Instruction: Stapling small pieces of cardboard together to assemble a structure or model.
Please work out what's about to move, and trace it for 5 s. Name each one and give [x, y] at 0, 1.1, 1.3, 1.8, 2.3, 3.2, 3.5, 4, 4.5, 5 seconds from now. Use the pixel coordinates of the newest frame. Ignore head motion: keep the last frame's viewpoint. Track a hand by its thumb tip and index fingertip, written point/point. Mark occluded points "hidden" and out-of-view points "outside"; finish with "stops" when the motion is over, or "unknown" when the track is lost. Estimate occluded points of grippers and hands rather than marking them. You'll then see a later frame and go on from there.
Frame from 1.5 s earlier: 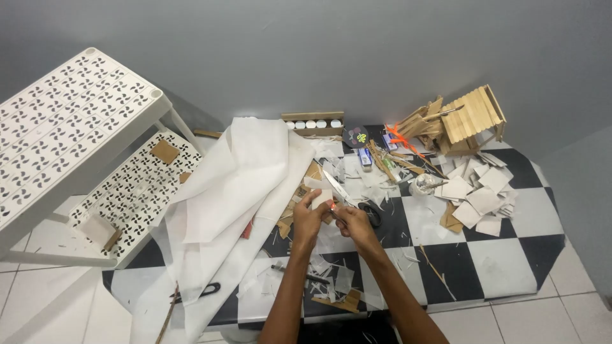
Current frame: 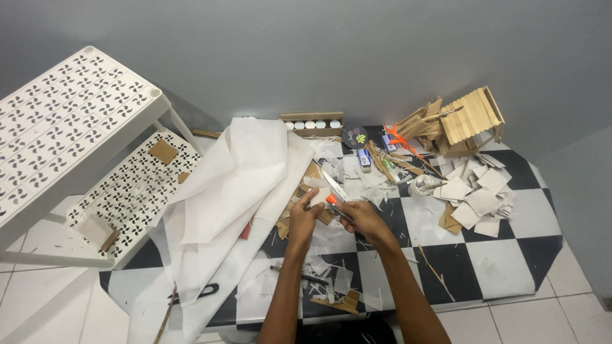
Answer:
gray stapler with orange tip: [340, 209] [357, 210] [357, 209] [337, 205] [337, 206] [337, 206] [344, 205] [360, 198] [372, 190] [384, 193]
right hand: [336, 205]/[336, 216] [354, 208]/[361, 217] [354, 207]/[360, 214] [333, 201]/[333, 211] [334, 201]/[333, 211] [336, 202]/[335, 214] [343, 202]/[344, 214] [357, 195]/[362, 207] [369, 198]/[376, 192] [373, 189]/[382, 196]

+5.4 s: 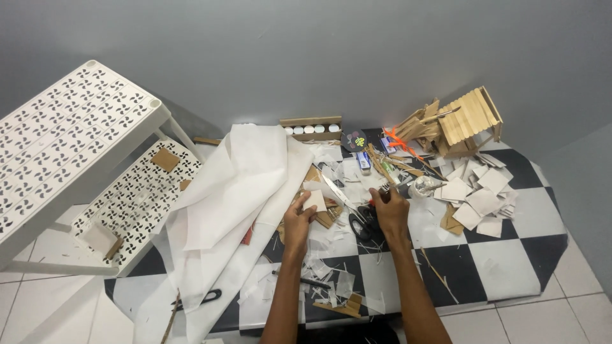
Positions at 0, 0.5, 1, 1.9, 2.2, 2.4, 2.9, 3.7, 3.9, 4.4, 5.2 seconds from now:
gray stapler with orange tip: [384, 193] [352, 201] [337, 210] [335, 211] [335, 211] [333, 211] [350, 201] [337, 200] [343, 193] stops
small white-covered cardboard square: [315, 202] [318, 200] [316, 200] [316, 202] [317, 203] [316, 202] [312, 199] [308, 202] [317, 205] [324, 209] [324, 213]
left hand: [315, 208]/[308, 193] [317, 208]/[310, 191] [318, 209]/[311, 192] [320, 210]/[312, 194] [328, 201]/[313, 195] [327, 204]/[310, 194] [314, 201]/[305, 190] [314, 198]/[310, 192] [322, 201]/[319, 196] [330, 206]/[327, 201] [329, 202]/[329, 202]
right hand: [370, 190]/[381, 197] [359, 197]/[352, 206] [340, 206]/[340, 215] [338, 206]/[337, 214] [335, 209]/[333, 213] [334, 212]/[333, 216] [355, 202]/[352, 206] [338, 205]/[336, 202] [331, 203]/[333, 197] [331, 205]/[336, 201] [330, 209]/[339, 197]

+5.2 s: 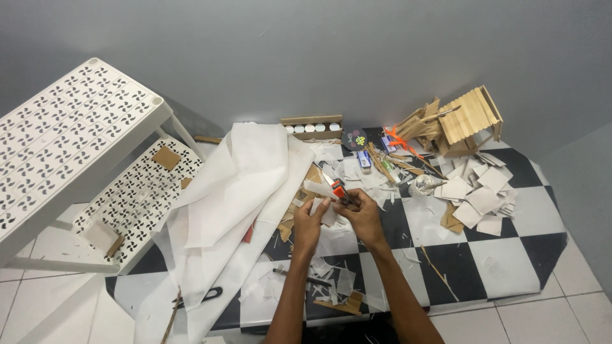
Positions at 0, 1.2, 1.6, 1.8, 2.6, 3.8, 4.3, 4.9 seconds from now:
gray stapler with orange tip: [344, 196] [354, 196] [354, 195] [349, 195] [341, 204] [342, 206] [346, 203] [369, 191]
small white-covered cardboard square: [324, 211] [328, 202] [327, 199] [325, 198] [321, 197] [322, 201] [320, 202] [315, 199]
left hand: [330, 200]/[329, 200] [323, 203]/[321, 194] [335, 205]/[318, 190] [334, 205]/[317, 190] [332, 206]/[315, 189] [328, 208]/[317, 196] [327, 208]/[311, 196] [322, 203]/[306, 191]
right hand: [331, 208]/[340, 195] [341, 204]/[348, 197] [340, 203]/[347, 196] [344, 202]/[348, 199] [344, 201]/[345, 211] [346, 203]/[346, 214] [352, 201]/[357, 212] [365, 187]/[374, 190]

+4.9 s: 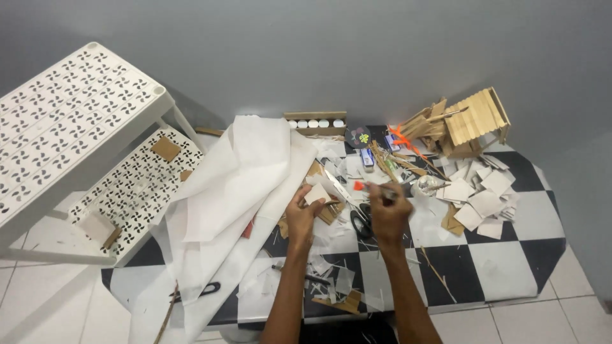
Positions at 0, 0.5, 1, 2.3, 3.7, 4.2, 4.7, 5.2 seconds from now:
gray stapler with orange tip: [373, 190] [349, 197] [347, 198] [379, 187] [337, 203] [347, 196] [369, 198] [370, 199]
right hand: [369, 186]/[378, 189] [359, 193]/[357, 202] [353, 194]/[352, 205] [393, 185]/[387, 192] [344, 203]/[339, 211] [352, 199]/[353, 202] [368, 194]/[373, 200] [361, 194]/[369, 202]

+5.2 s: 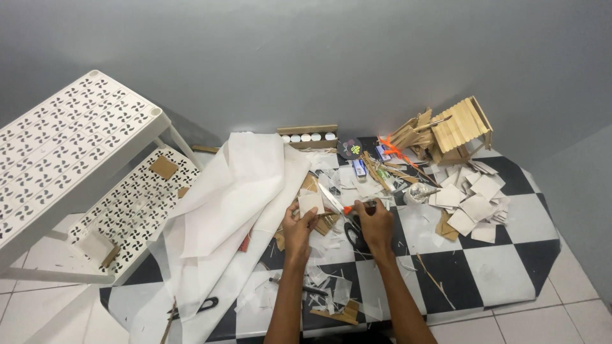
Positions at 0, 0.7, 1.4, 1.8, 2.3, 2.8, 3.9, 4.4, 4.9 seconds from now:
gray stapler with orange tip: [363, 208] [361, 201] [335, 218] [333, 215] [333, 217] [333, 217] [359, 212] [360, 212] [340, 214]
left hand: [316, 208]/[304, 203] [320, 211]/[313, 207] [322, 212]/[316, 207] [325, 212]/[318, 207] [324, 215]/[319, 208] [315, 201]/[300, 206] [312, 206]/[305, 201] [318, 208]/[315, 208] [323, 212]/[319, 214]
right hand: [355, 204]/[363, 211] [360, 204]/[364, 203] [335, 213]/[333, 225] [335, 215]/[335, 226] [337, 216]/[335, 225] [337, 217]/[334, 225] [359, 206]/[357, 218] [359, 203]/[356, 219] [341, 212]/[339, 223]

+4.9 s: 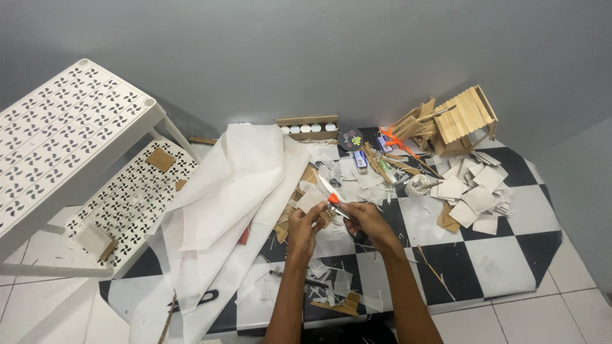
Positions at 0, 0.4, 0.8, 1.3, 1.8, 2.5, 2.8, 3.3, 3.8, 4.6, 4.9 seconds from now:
gray stapler with orange tip: [339, 207] [339, 206] [340, 206] [343, 207] [338, 207] [369, 196] [371, 197] [376, 200] stops
small white-covered cardboard square: [312, 201] [315, 199] [317, 200] [322, 201] [318, 201] [318, 204] [315, 205] [323, 211] stops
large black-handled scissors: [338, 195] [338, 195] [338, 195] [338, 195] [338, 195] [338, 195] [338, 195] [338, 195] [346, 210] [346, 218] [350, 233]
left hand: [322, 205]/[319, 207] [328, 204]/[326, 205] [327, 203]/[327, 203] [329, 204]/[331, 204] [332, 199]/[329, 201] [324, 205]/[320, 202] [302, 204]/[313, 202] [335, 223]/[332, 202] [326, 212]/[326, 215] [323, 213]/[319, 206] [319, 217]/[318, 208]
right hand: [341, 205]/[339, 216] [340, 203]/[337, 212] [342, 204]/[340, 213] [346, 206]/[344, 212] [341, 210]/[338, 215] [371, 200]/[379, 192] [371, 203]/[380, 191] [330, 214]/[330, 215] [348, 211]/[348, 205] [348, 237]/[355, 224] [350, 244]/[345, 226]

